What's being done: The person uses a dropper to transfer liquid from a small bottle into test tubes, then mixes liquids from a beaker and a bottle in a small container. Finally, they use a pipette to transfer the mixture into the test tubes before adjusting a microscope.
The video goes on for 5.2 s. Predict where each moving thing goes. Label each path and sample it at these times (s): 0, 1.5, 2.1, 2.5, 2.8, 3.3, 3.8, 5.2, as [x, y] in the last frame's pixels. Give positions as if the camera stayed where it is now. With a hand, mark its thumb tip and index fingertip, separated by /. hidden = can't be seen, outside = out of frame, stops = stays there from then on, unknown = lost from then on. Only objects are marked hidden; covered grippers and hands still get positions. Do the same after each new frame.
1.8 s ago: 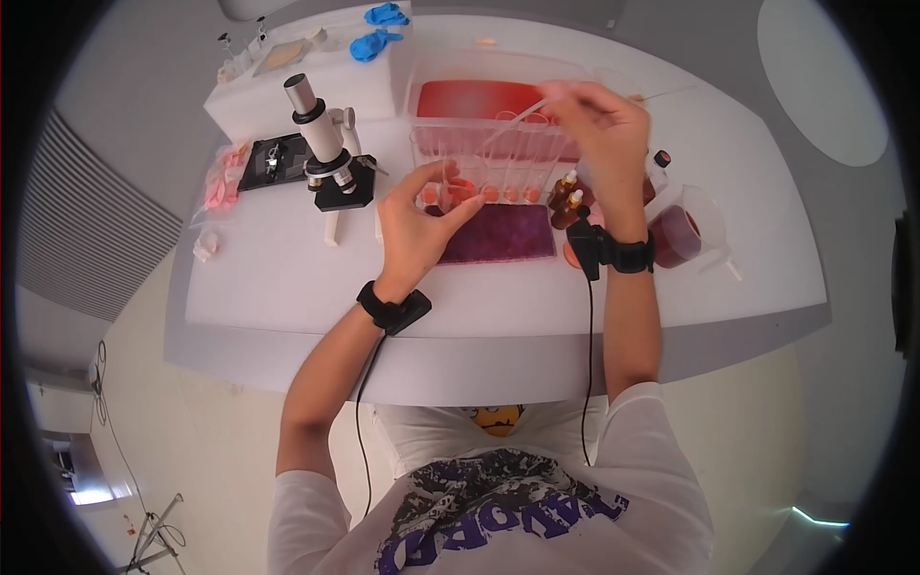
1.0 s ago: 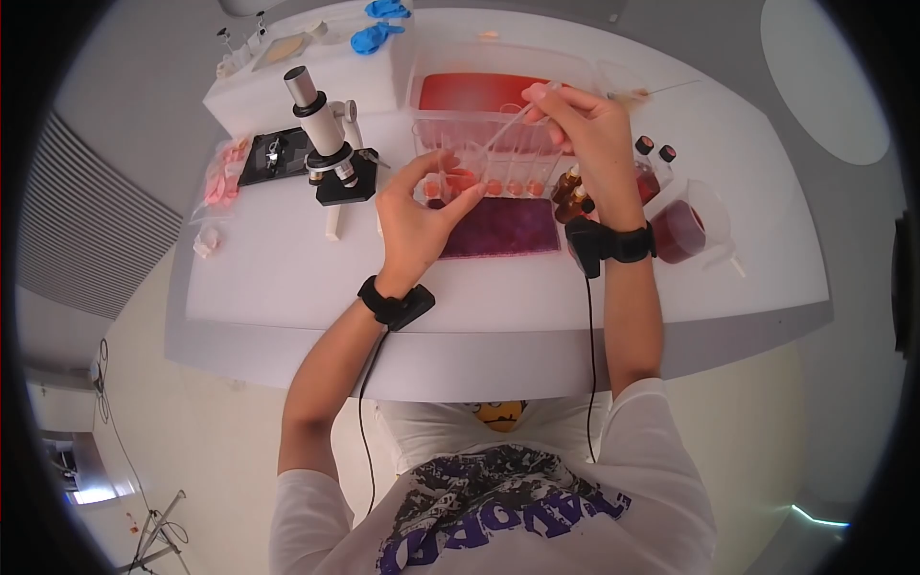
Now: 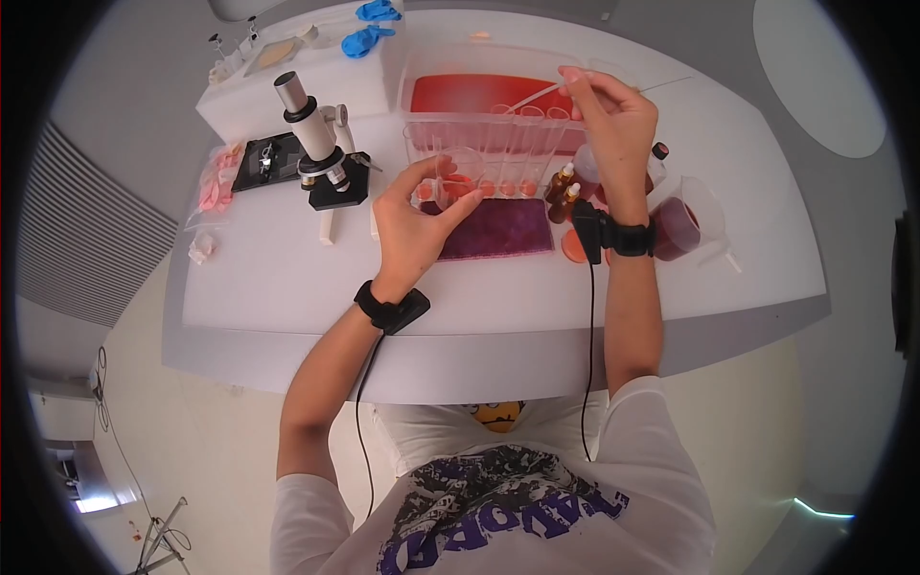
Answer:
clear plastic pipette: [540, 95] [511, 124] [551, 91] [540, 95] [493, 137] [505, 123] [546, 94] [496, 139]
right hand: [569, 76]/[566, 76] [535, 94]/[533, 105] [585, 72]/[581, 79] [566, 77]/[566, 74] [518, 106]/[513, 101] [527, 103]/[520, 109] [585, 74]/[578, 82] [503, 118]/[509, 124]

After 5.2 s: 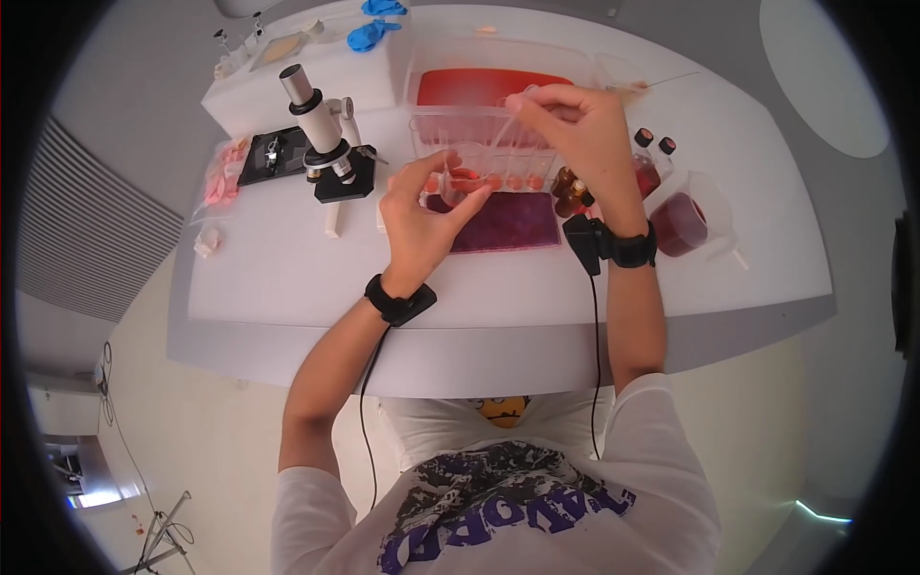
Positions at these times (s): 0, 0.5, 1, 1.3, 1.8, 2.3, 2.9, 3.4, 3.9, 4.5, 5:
clear plastic pipette: [503, 131] [571, 79] [574, 90] [567, 90] [561, 92] [508, 127] [585, 85] [571, 88] [483, 147] [583, 83] [572, 87]
right hand: [510, 110]/[516, 116] [611, 64]/[601, 78] [610, 64]/[610, 68] [599, 67]/[602, 69] [595, 68]/[592, 64] [524, 99]/[523, 103] [622, 68]/[616, 75] [604, 68]/[603, 65] [495, 134]/[498, 133] [626, 65]/[614, 72] [604, 65]/[602, 65]

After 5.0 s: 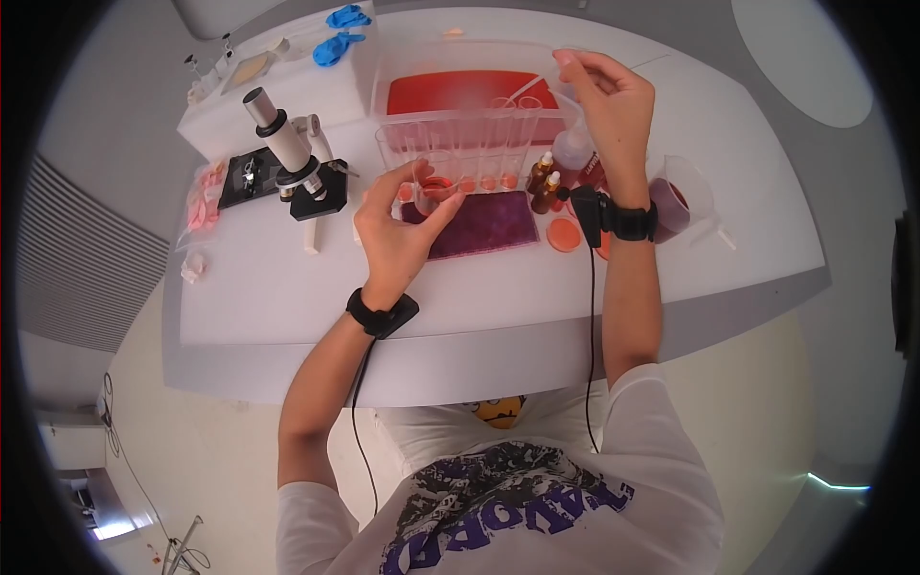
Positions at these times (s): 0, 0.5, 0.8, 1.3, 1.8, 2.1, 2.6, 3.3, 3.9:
clear plastic pipette: [533, 82] [522, 85] [436, 155] [522, 88] [560, 81] [556, 84] [556, 76] [479, 124] [573, 77]
right hand: [563, 57]/[563, 56] [557, 54]/[554, 53] [451, 148]/[449, 140] [558, 61]/[545, 66] [595, 56]/[595, 62] [588, 57]/[590, 62] [589, 53]/[591, 57] [501, 89]/[501, 102] [607, 56]/[603, 62]

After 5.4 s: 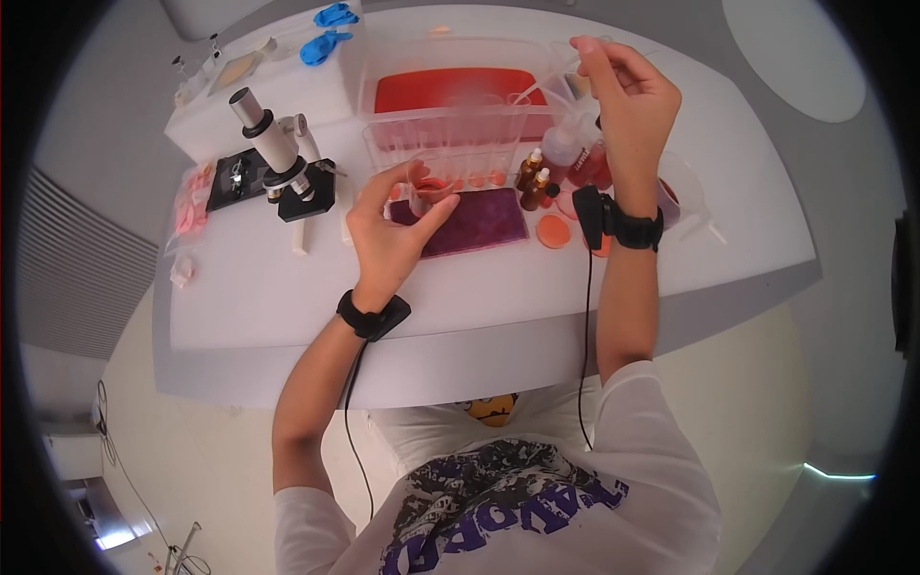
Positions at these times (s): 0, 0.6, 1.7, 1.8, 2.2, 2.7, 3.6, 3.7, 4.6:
small clear beaker with red liquid: [430, 184] [429, 183] [435, 187] [436, 187] [453, 191] [548, 208] [593, 187] [587, 189] [581, 192]
clear plastic pipette: [546, 76] [470, 128] [559, 83] [558, 84] [591, 100] [691, 250] [638, 195] [628, 194] [667, 265]
left hand: [441, 197]/[415, 165] [442, 198]/[413, 165] [446, 201]/[420, 167] [446, 201]/[420, 166] [469, 206]/[443, 171] [553, 230]/[536, 189] [547, 301]/[529, 236] [537, 314]/[516, 251] [389, 253]/[377, 222]
right hand: [581, 47]/[579, 47] [491, 92]/[483, 97] [582, 57]/[579, 59] [582, 56]/[580, 57] [591, 73]/[580, 72] [577, 226]/[580, 178] [585, 194]/[606, 172] [583, 194]/[603, 174] [582, 223]/[591, 210]

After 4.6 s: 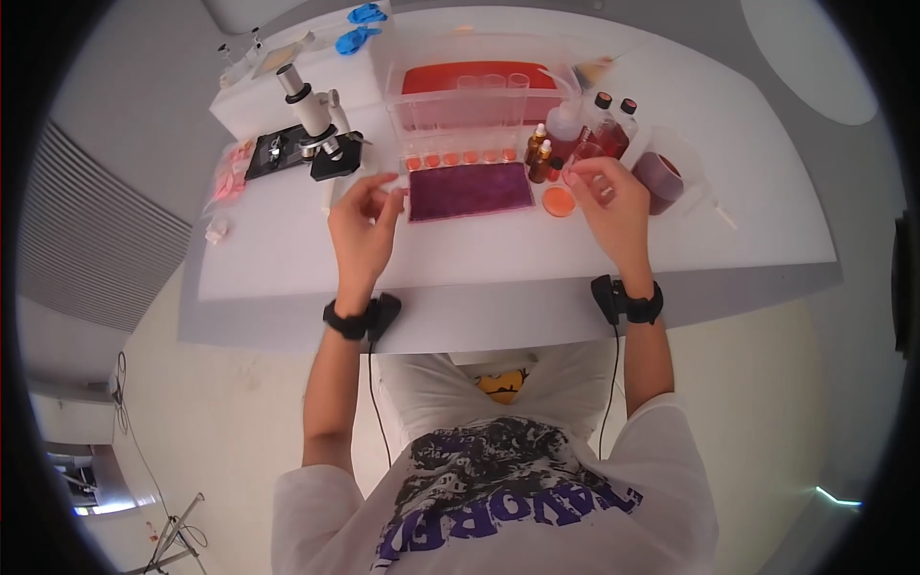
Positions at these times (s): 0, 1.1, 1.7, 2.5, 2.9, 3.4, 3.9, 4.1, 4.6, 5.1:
clear plastic pipette: [578, 152] [578, 152] [600, 118] [608, 119] [629, 85] [545, 104] [540, 131] [561, 131] [598, 143] [572, 164]
glass test tube with red liquid: [407, 131] [432, 117] [480, 126] [491, 133] [504, 148] [514, 138] [508, 149] [507, 150] [499, 137] [490, 133]
left hand: [401, 202]/[393, 178] [440, 95]/[422, 76] [484, 106]/[479, 88] [501, 124]/[495, 102] [511, 132]/[505, 110] [522, 141]/[528, 111] [533, 149]/[542, 122] [537, 154]/[538, 126] [513, 138]/[503, 120] [508, 128]/[492, 106]
right hand: [571, 178]/[579, 166] [618, 185]/[625, 174] [608, 135]/[611, 134] [624, 130]/[627, 132] [676, 110]/[672, 108] [556, 135]/[560, 118] [549, 151]/[552, 140] [590, 132]/[593, 120] [628, 125]/[624, 124] [582, 148]/[586, 148]

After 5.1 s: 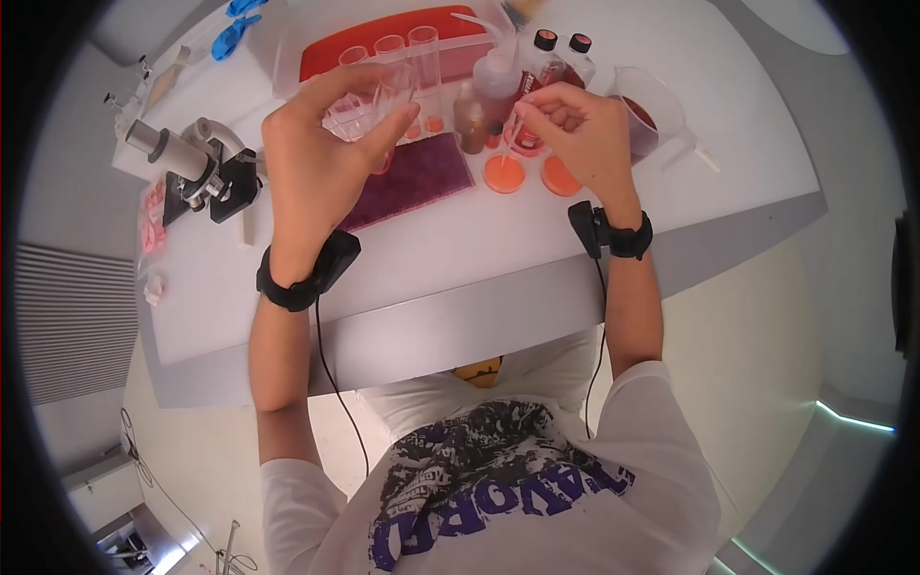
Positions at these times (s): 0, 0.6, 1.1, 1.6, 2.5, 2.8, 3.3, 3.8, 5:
clear plastic pipette: [513, 132] [538, 110] [548, 118] [548, 118] [548, 118] [548, 118] [548, 118] hidden hidden
glass test tube with red liquid: [388, 122] [355, 110] [278, 100] [293, 119] [304, 139] stops
glass microscope slide: hidden hidden hidden hidden hidden hidden hidden [346, 219] [252, 209]
left hand: [407, 113]/[380, 85] [366, 97]/[341, 67] [277, 77]/[255, 59] [284, 99]/[265, 92] [295, 121]/[272, 115] [297, 121]/[276, 114] [356, 162]/[334, 126] [321, 251]/[307, 228] [242, 228]/[237, 220]
right hand: [523, 110]/[529, 107] [551, 94]/[555, 90] [570, 86]/[587, 70] [597, 73]/[609, 64] [537, 178]/[528, 154] [536, 176]/[528, 153] [538, 172]/[535, 154] [383, 211]/[373, 192] [268, 209]/[276, 194]

